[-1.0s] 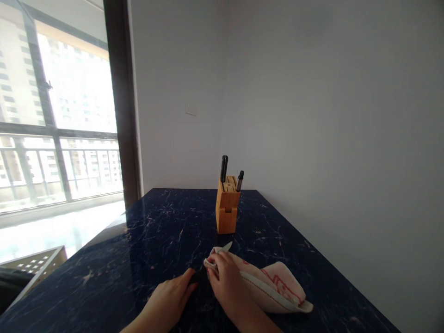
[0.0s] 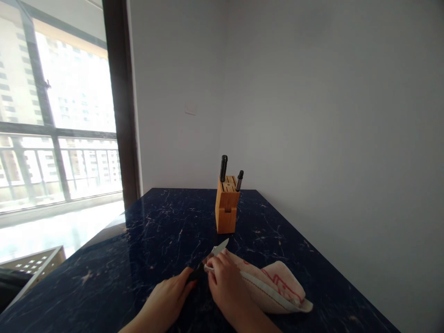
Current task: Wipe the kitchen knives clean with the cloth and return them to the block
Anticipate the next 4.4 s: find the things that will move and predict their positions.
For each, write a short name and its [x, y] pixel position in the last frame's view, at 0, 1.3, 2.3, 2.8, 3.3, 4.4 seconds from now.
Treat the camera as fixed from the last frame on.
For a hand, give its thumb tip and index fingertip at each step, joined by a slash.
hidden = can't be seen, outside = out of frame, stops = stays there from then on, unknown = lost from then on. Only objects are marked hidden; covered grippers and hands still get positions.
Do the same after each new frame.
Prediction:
small black-handled knife: [204, 265] [204, 264] [184, 243] [184, 256] [189, 254] [189, 266]
left hand: [192, 279]/[195, 278] [192, 279]/[196, 275] [189, 259]/[194, 256] [198, 266]/[200, 260] [178, 249]/[182, 236] [187, 258]/[188, 254]
right hand: [215, 271]/[206, 269] [221, 257]/[217, 258] [191, 285]/[199, 273] [196, 283]/[200, 268] [200, 285]/[204, 281] [203, 268]/[192, 267]

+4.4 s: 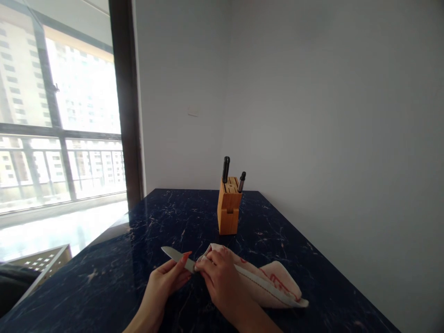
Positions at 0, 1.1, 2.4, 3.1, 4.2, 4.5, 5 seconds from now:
small black-handled knife: [192, 266] [193, 265] [197, 266] [197, 265] [196, 263] [199, 266] [188, 256]
white cloth with red print: [262, 281] [261, 281] [265, 281] [264, 282] [272, 283] [264, 284] [286, 287]
left hand: [190, 259]/[191, 254] [189, 259]/[191, 256] [191, 260]/[192, 257] [189, 260]/[191, 256] [189, 258]/[191, 256] [192, 260]/[195, 259] [179, 252]/[180, 248]
right hand: [206, 269]/[195, 268] [209, 277]/[197, 278] [214, 277]/[203, 275] [214, 278]/[203, 276] [222, 272]/[213, 269] [216, 274]/[205, 270] [234, 265]/[227, 262]

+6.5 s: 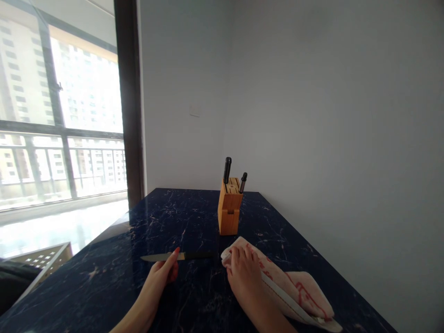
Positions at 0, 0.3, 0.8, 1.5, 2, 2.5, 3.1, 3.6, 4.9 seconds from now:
small black-handled knife: [184, 256] [188, 259] [193, 269] [195, 268] [197, 268] [197, 267] [194, 271] [199, 268] [186, 255]
white cloth with red print: [286, 289] [284, 287] [262, 283] [263, 282] [265, 283] [266, 284] [263, 285] [282, 289] [276, 289]
left hand: [180, 249]/[175, 271] [189, 253]/[181, 275] [200, 268]/[196, 283] [199, 271]/[200, 283] [198, 270]/[195, 285] [197, 268]/[196, 284] [198, 273]/[201, 282] [198, 267]/[196, 288] [180, 252]/[180, 275]
right hand: [233, 263]/[229, 253] [232, 255]/[227, 258] [212, 266]/[206, 269] [212, 264]/[205, 267] [214, 264]/[207, 269] [215, 265]/[208, 270] [211, 268]/[203, 270] [231, 257]/[224, 261] [226, 257]/[220, 259]

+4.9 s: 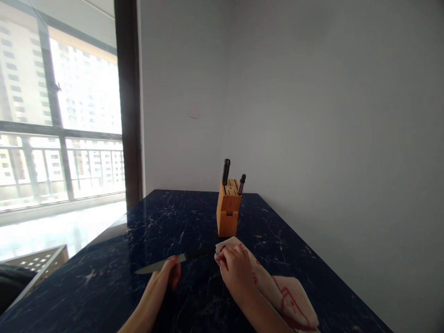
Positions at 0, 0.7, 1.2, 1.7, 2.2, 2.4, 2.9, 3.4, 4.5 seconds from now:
small black-handled knife: [184, 257] [224, 234] [249, 175] [246, 175] [244, 173] [239, 172] [237, 183] stops
white cloth with red print: [275, 291] [256, 286] stops
large knife with steel-collared handle: [241, 187] [241, 187] [241, 187] [241, 187] [241, 187] [241, 187] [241, 183] [242, 176] [191, 255]
left hand: [178, 255]/[178, 278] [175, 252]/[186, 290] [198, 284]/[188, 305] [200, 287]/[190, 308] [201, 292]/[189, 310] [201, 292]/[189, 311] [201, 293]/[190, 310] [200, 292]/[189, 310] [195, 281]/[209, 264]
right hand: [224, 259]/[218, 261] [234, 232]/[232, 232] [258, 165]/[257, 166] [249, 167]/[248, 168] [244, 168]/[245, 165] [235, 172]/[239, 168] [238, 165]/[240, 177] [240, 156]/[241, 170] [214, 255]/[210, 255]

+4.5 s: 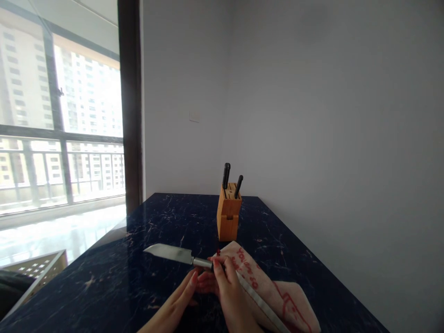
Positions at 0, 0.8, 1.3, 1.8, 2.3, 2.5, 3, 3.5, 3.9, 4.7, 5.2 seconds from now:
white cloth with red print: [267, 291] [270, 292] [269, 276] [280, 280] [267, 284] [270, 286] [267, 284] [263, 287] [264, 288] [274, 293] [274, 292]
large knife with steel-collared handle: [192, 260] [180, 251] [196, 268] [197, 271] [200, 277] stops
left hand: [197, 287]/[211, 269] [186, 260]/[190, 262] [192, 271]/[194, 284] [190, 273]/[191, 287] [194, 281]/[195, 286] [194, 282]/[197, 288] [193, 280]/[194, 292] [193, 281]/[192, 296] stops
right hand: [216, 260]/[211, 261] [228, 278]/[221, 263] [230, 280]/[227, 263] [239, 258]/[238, 257] [218, 271]/[215, 269] [224, 263]/[220, 260] [221, 271]/[213, 258] [214, 268]/[207, 272] [213, 272]/[203, 274] [223, 275]/[214, 277] [225, 273]/[216, 275]

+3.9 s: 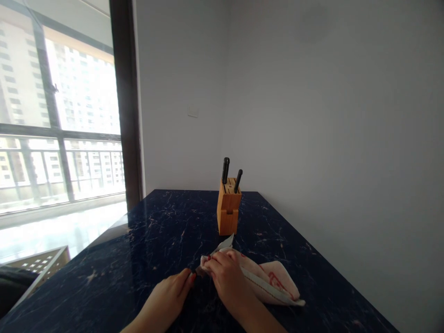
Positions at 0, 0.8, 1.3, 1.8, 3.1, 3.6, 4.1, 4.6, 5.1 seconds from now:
white cloth with red print: [262, 279] [272, 284] [272, 283] [272, 283] [282, 289] [281, 289] [284, 291] stops
right hand: [212, 265]/[202, 267] [222, 268]/[214, 270] [224, 266]/[216, 268] [226, 261]/[218, 258] [235, 247]/[230, 241] [229, 253]/[224, 253] [232, 249]/[229, 246] [244, 244]/[242, 241] [234, 251]/[230, 249]

